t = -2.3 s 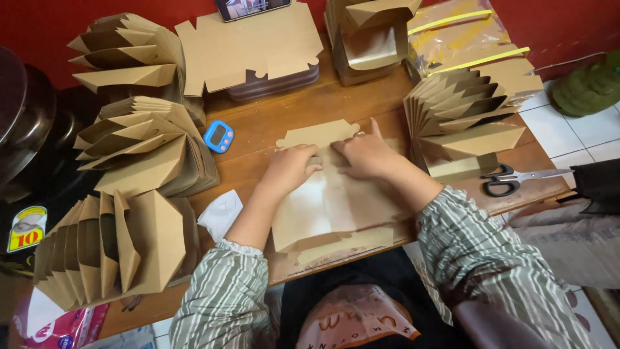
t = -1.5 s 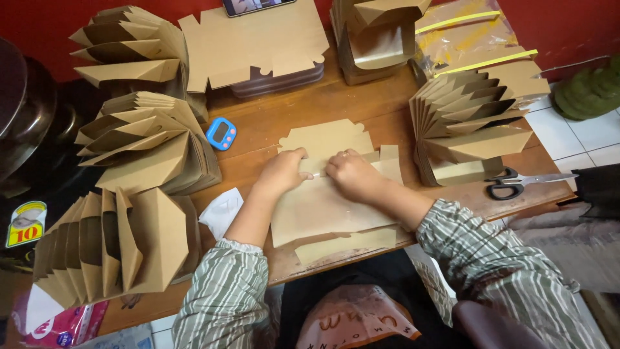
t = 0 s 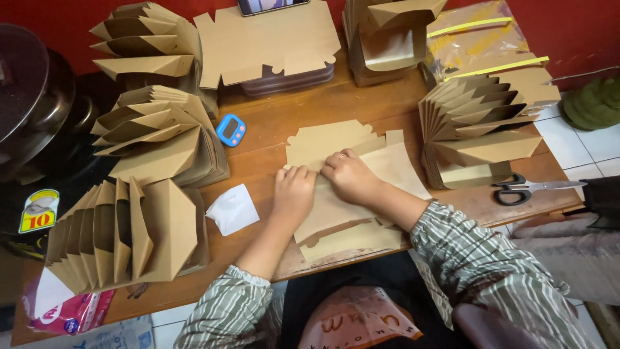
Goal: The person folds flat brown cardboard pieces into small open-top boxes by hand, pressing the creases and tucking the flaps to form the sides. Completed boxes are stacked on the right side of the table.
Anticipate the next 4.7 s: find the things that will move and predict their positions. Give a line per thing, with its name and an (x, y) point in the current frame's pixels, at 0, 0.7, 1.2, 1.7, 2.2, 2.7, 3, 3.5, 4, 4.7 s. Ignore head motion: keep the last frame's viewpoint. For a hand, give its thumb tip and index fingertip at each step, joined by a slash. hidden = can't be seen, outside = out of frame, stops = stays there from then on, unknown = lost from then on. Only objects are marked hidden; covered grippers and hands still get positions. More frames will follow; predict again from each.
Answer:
brown cardboard box blank: (351, 190) (350, 189) (351, 189) (352, 188) (353, 189) (354, 196) (351, 195) (331, 154) (312, 174) (303, 180)
left hand: (310, 180)/(314, 179) (308, 202)/(315, 179) (295, 180)/(286, 153) (291, 185)/(297, 187) (286, 206)/(299, 196) (337, 205)/(317, 193) (357, 255)/(347, 225) (315, 195)/(316, 180) (327, 204)/(324, 196) (330, 212)/(331, 204)
right hand: (329, 174)/(328, 174) (326, 186)/(321, 178) (328, 178)/(324, 175) (329, 177)/(325, 176) (330, 182)/(327, 180) (340, 178)/(322, 161) (358, 176)/(342, 157) (333, 230)/(316, 218) (346, 264)/(338, 229) (342, 207)/(355, 208)

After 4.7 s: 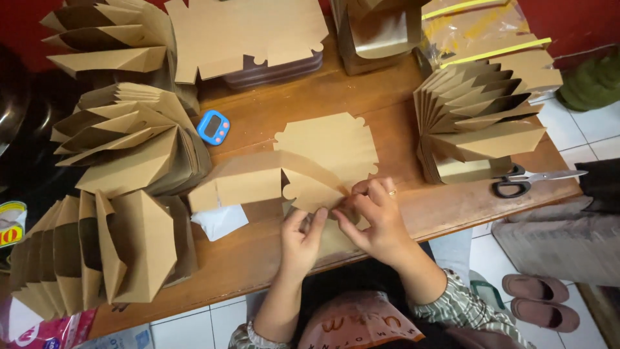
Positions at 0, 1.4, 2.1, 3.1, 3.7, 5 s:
brown cardboard box blank: (291, 182) (320, 184) (341, 189) (302, 193) (300, 192) (298, 197)
left hand: (321, 213)/(322, 205) (353, 234)/(333, 221) (327, 225)/(327, 227) (304, 214)/(307, 209) (308, 219)/(307, 213) (291, 219)/(272, 191)
right hand: (333, 212)/(347, 212) (349, 224)/(343, 230) (344, 213)/(361, 199) (331, 223)/(333, 219) (331, 224)/(327, 222) (362, 185)/(367, 146)

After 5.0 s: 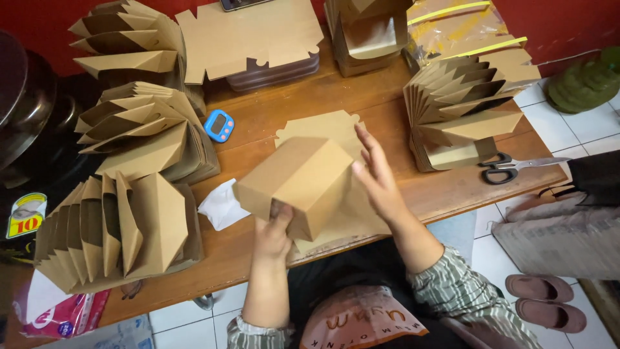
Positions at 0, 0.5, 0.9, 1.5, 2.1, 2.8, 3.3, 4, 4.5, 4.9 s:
brown cardboard box blank: (298, 182) (333, 162) (304, 173) (307, 195) (312, 196) (304, 202) (305, 202) (309, 201) (312, 201) (326, 192)
left hand: (293, 205)/(274, 181) (300, 218)/(301, 215) (338, 209)/(346, 164) (326, 198)/(317, 193) (324, 204)/(328, 192) (321, 195)/(325, 186) (318, 195)/(321, 184) (314, 194)/(318, 186) (313, 192)/(314, 183) (315, 193)/(308, 180)
right hand: (356, 165)/(359, 131) (358, 175)/(362, 141) (333, 191)/(327, 187) (355, 174)/(349, 170) (354, 180)/(344, 163) (330, 194)/(333, 175) (347, 192)/(335, 188) (347, 195)/(336, 190) (340, 190)/(334, 192) (339, 172)/(317, 152)

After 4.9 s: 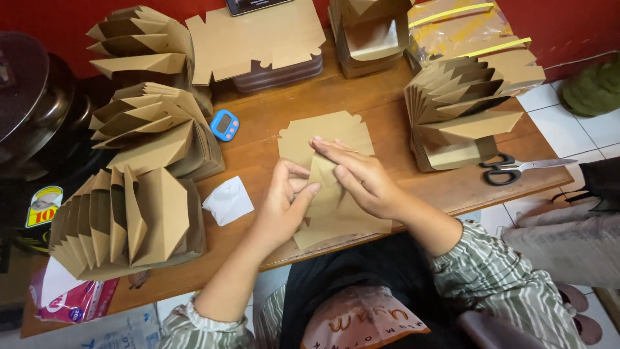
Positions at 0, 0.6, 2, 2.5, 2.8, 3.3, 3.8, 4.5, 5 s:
brown cardboard box blank: (325, 189) (316, 163) (312, 143) (312, 143) (321, 140) (308, 142) (315, 138) (338, 169) (321, 150)
left hand: (314, 190)/(308, 178) (307, 163)/(301, 147) (322, 178)/(313, 168) (323, 176)/(317, 164) (330, 178)/(321, 164) (328, 171)/(322, 168) (346, 195)/(323, 172) (321, 209)/(318, 216) (315, 163)/(311, 154)
right hand: (336, 169)/(315, 149) (322, 189)/(317, 171) (328, 170)/(341, 173) (337, 164)/(351, 169) (335, 169)/(347, 175) (340, 167)/(346, 167) (336, 172)/(340, 173) (376, 131)/(371, 132) (344, 160)/(335, 159)

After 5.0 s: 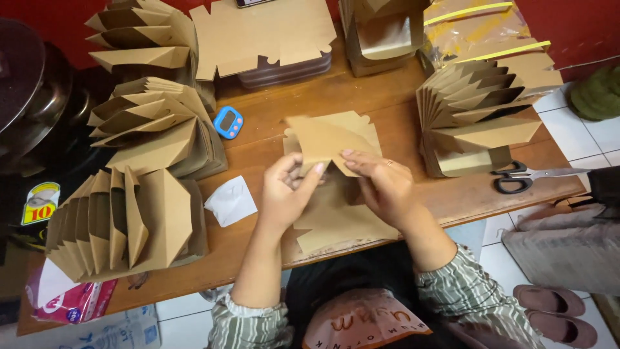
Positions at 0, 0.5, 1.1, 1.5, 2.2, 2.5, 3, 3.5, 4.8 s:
brown cardboard box blank: (329, 155) (309, 156) (311, 166) (310, 171) (304, 165) (311, 168) (333, 182) (330, 161) (304, 200)
left hand: (322, 167)/(319, 157) (327, 166)/(331, 162) (341, 188)/(339, 180) (337, 192)/(336, 188) (337, 194)/(338, 184) (337, 198)/(341, 182) (284, 200)/(287, 199) (298, 165)/(291, 135) (346, 194)/(346, 188)
right hand: (354, 167)/(345, 166) (349, 165)/(351, 164) (344, 180)/(348, 183) (342, 189)/(344, 189) (340, 190)/(349, 194) (339, 190)/(345, 194) (389, 149)/(374, 130) (336, 178)/(335, 173) (349, 198)/(352, 199)

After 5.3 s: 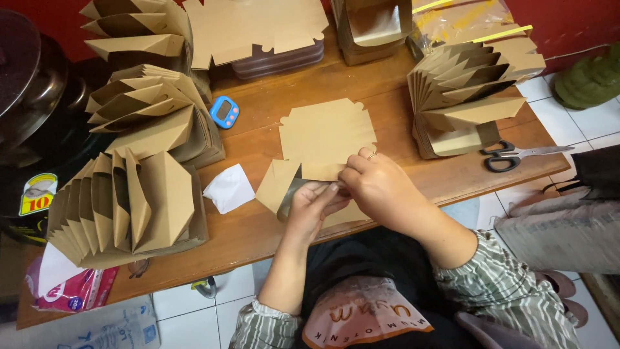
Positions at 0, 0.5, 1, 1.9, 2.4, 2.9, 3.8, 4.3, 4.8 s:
brown cardboard box blank: (305, 184) (302, 187) (300, 191) (301, 192) (302, 193) (297, 165) (337, 171) (335, 190) (339, 203)
left hand: (340, 186)/(340, 182) (333, 186)/(337, 182) (332, 189)/(338, 185) (329, 190)/(335, 184) (334, 194)/(334, 183) (320, 177)/(313, 164) (276, 179)/(308, 168) (272, 171)/(294, 143) (305, 168)/(305, 171)
right hand: (344, 180)/(351, 184) (341, 180)/(351, 187) (343, 183)/(350, 186) (341, 184)/(348, 189) (340, 182)/(348, 186) (320, 181)/(326, 161) (364, 172)/(375, 143) (382, 145)/(358, 132) (356, 152)/(359, 162)

